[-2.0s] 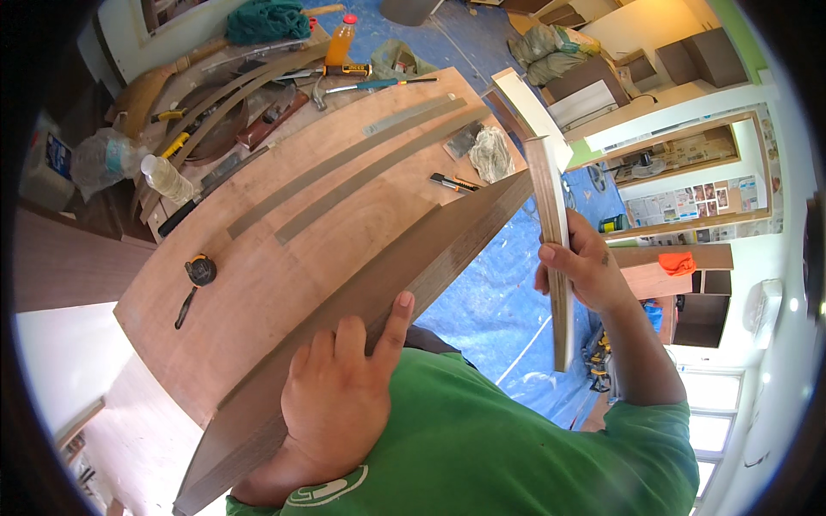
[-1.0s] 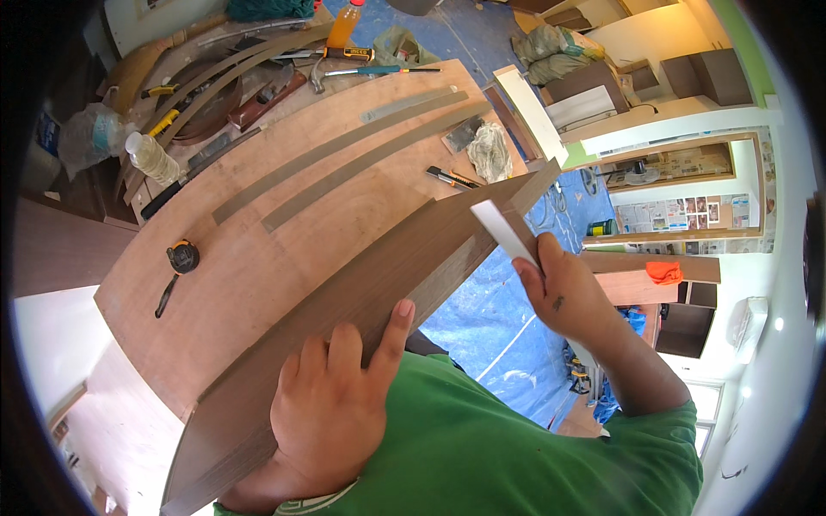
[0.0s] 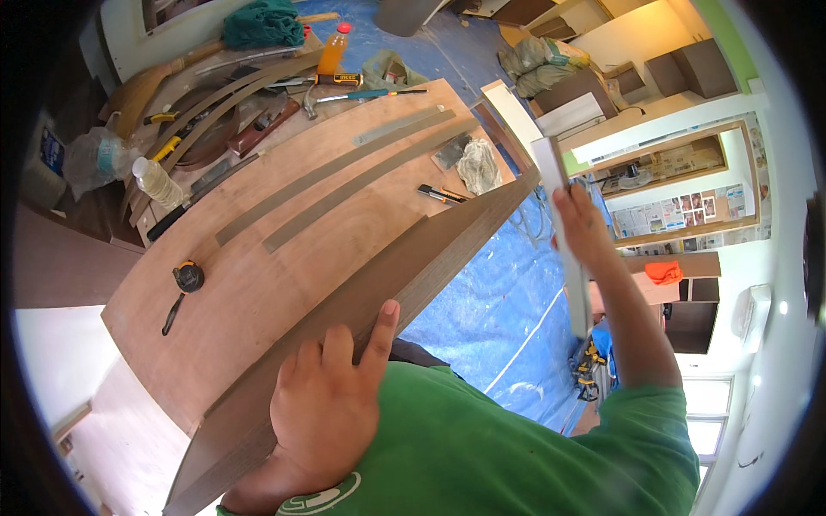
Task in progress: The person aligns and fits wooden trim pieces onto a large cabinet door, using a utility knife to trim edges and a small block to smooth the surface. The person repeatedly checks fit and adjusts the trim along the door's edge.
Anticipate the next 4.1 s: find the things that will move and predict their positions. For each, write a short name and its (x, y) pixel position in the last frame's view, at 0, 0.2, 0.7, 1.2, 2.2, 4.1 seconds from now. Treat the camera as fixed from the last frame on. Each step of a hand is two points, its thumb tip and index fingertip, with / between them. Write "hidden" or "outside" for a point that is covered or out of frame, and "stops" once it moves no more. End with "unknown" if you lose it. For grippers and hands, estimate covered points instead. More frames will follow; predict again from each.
brown and white cabinet door: (351, 306) (355, 306) (357, 305) (363, 308) (358, 336) (343, 352)
long wooden sanding block with white face: (567, 232) (494, 315) (531, 269) (572, 228) (435, 367) (529, 185)
left hand: (357, 368)/(387, 309) (355, 372)/(385, 311) (359, 371)/(389, 312) (353, 366)/(388, 304) (355, 379)/(329, 315) (349, 405)/(284, 374)
right hand: (555, 194)/(558, 210) (481, 309)/(496, 304) (510, 243)/(525, 248) (564, 182)/(567, 201) (412, 377)/(439, 361) (535, 207)/(533, 172)

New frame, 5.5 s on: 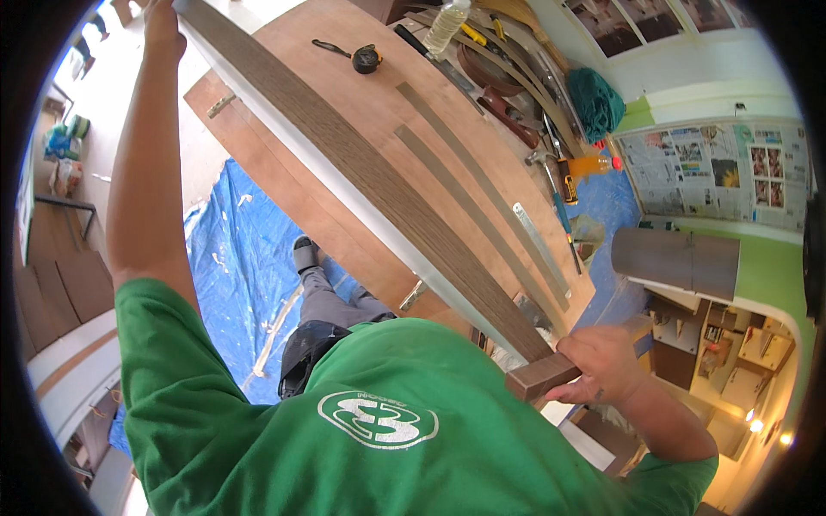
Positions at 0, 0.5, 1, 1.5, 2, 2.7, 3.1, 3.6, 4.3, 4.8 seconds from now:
brown and white cabinet door: (355, 181) (346, 160) (331, 146) (343, 137) (339, 133) (318, 107) (301, 104) (281, 88) (290, 83) (289, 82)
long wooden sanding block with white face: (581, 359) (549, 321) (414, 167) (408, 59) (436, 227) (302, 68) (237, 8) outside stops
right hand: (540, 400)/(568, 357) (515, 372)/(547, 313) (380, 209)/(445, 161) (384, 105)/(402, 68) (458, 251)/(415, 197) (291, 101)/(306, 61) (219, 30)/outside outside outside outside

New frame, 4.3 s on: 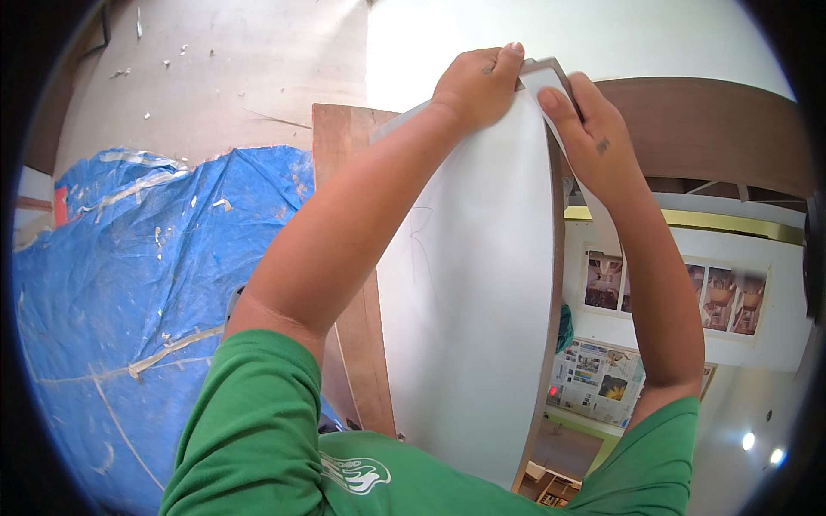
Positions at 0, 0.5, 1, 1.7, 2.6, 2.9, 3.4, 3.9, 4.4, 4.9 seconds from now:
brown and white cabinet door: (471, 284) (472, 283) (476, 292) (474, 297) (478, 283) (481, 288) (477, 303) (470, 309) (472, 341) (469, 376)
long wooden sanding block with white face: (565, 129) (569, 136) (585, 180) (567, 337) (576, 177) (571, 129) (579, 252) (557, 412) (548, 425) (559, 393)
left hand: (511, 44)/(511, 84) (512, 47)/(514, 77) (503, 55)/(509, 45) (509, 40)/(504, 49) (521, 38)/(516, 59) (517, 51)/(520, 42) (517, 31)/(513, 51) (507, 31)/(504, 22) (563, 82)/(545, 64) (574, 237)/(546, 212)
right hand: (540, 93)/(566, 116) (538, 81)/(564, 107) (544, 84)/(554, 104) (543, 347)/(565, 331) (545, 134)/(572, 155) (532, 61)/(550, 81) (552, 240)/(573, 235) (528, 425)/(559, 400) (517, 439)/(550, 417) (542, 395)/(560, 371)

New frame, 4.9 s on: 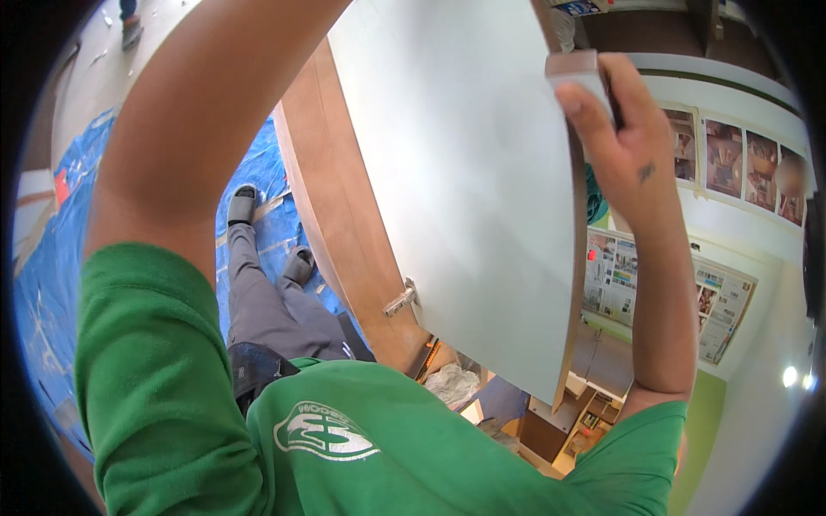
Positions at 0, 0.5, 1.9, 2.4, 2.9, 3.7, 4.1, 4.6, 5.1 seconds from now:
brown and white cabinet door: (465, 168) (467, 165) hidden hidden (488, 222) (489, 216) (490, 213) (470, 185) (470, 176)
long wooden sanding block with white face: (587, 103) (603, 170) (603, 178) (571, 388) (568, 392) (567, 401) (565, 379) (571, 291) (557, 385)
right hand: (554, 84)/(579, 81) (553, 164)/(596, 168) (542, 173)/(600, 180) (534, 391)/(569, 381) (530, 400)/(566, 384) (526, 416)/(563, 403) (530, 389)/(575, 381) (531, 296)/(589, 288) (530, 390)/(571, 390)

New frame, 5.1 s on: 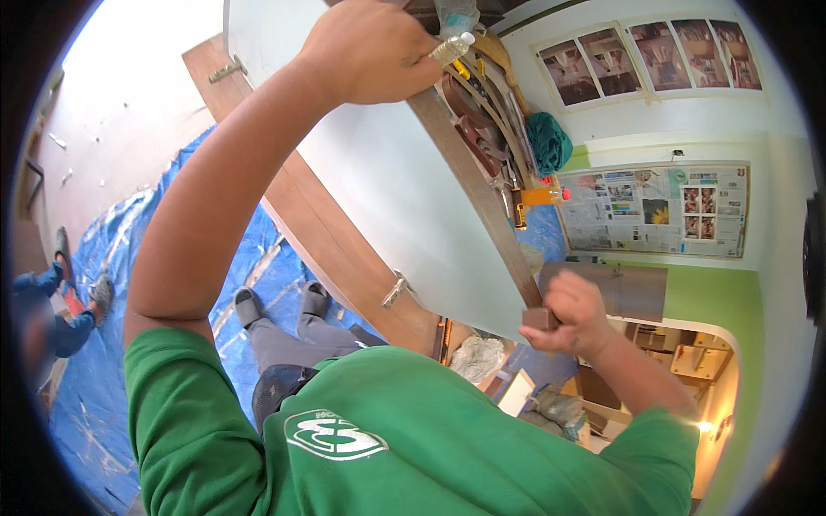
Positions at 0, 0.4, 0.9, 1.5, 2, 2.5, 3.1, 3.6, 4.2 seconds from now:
brown and white cabinet door: (387, 168) (407, 183) (423, 232) (423, 202) (413, 189) (387, 148) (344, 125) (353, 131) (360, 173)
long wooden sanding block with white face: (547, 317) (543, 359) (513, 278) (455, 166) (476, 187) (491, 201) stops
left hand: (413, 57)/(381, 64) (403, 57)/(378, 60) (434, 126)/(412, 113) (433, 131)/(408, 123) (437, 135)/(409, 127) (436, 155)/(438, 115) unknown
right hand: (522, 329)/(560, 317) (553, 307)/(550, 308) (497, 257)/(500, 257) (442, 166)/(450, 161) (462, 190)/(461, 188) (591, 294)/(577, 282) (479, 282)/(518, 250) (478, 277)/(516, 255) (449, 309)/(497, 291)

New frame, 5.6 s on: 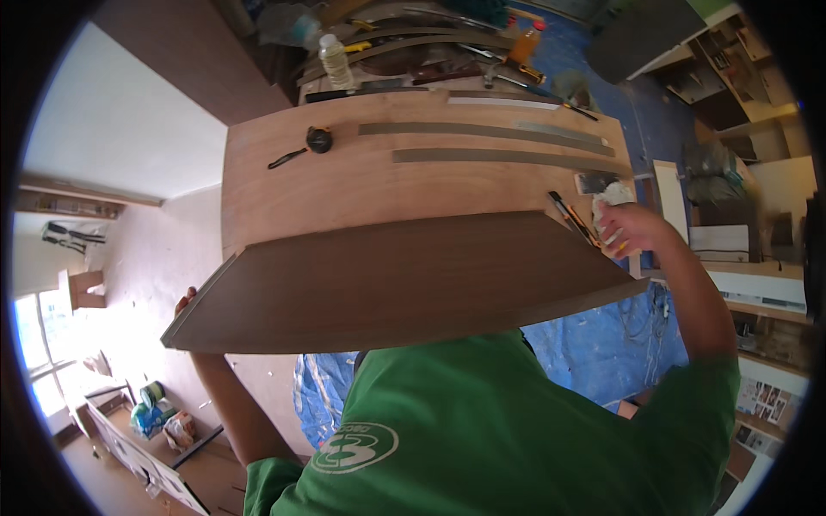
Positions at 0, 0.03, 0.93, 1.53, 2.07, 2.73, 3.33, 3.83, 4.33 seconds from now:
brown and white cabinet door: (407, 284) (407, 285) (377, 250) (401, 191) (407, 206) (366, 202) (379, 182) (383, 184) (392, 185)
left hand: (182, 307)/(186, 291) (181, 307)/(187, 289) (172, 267)/(177, 254) (168, 220)/(174, 203) (171, 226)/(177, 215) (179, 220)/(187, 211) (347, 348)/(363, 341) unknown
right hand: (600, 207)/(602, 225) (593, 211)/(594, 233) (585, 198)/(579, 202) (613, 155)/(599, 143) (596, 173)/(586, 160) (601, 176)/(587, 162) (595, 172)/(585, 159) (597, 171)/(584, 156) (587, 174)/(580, 161)

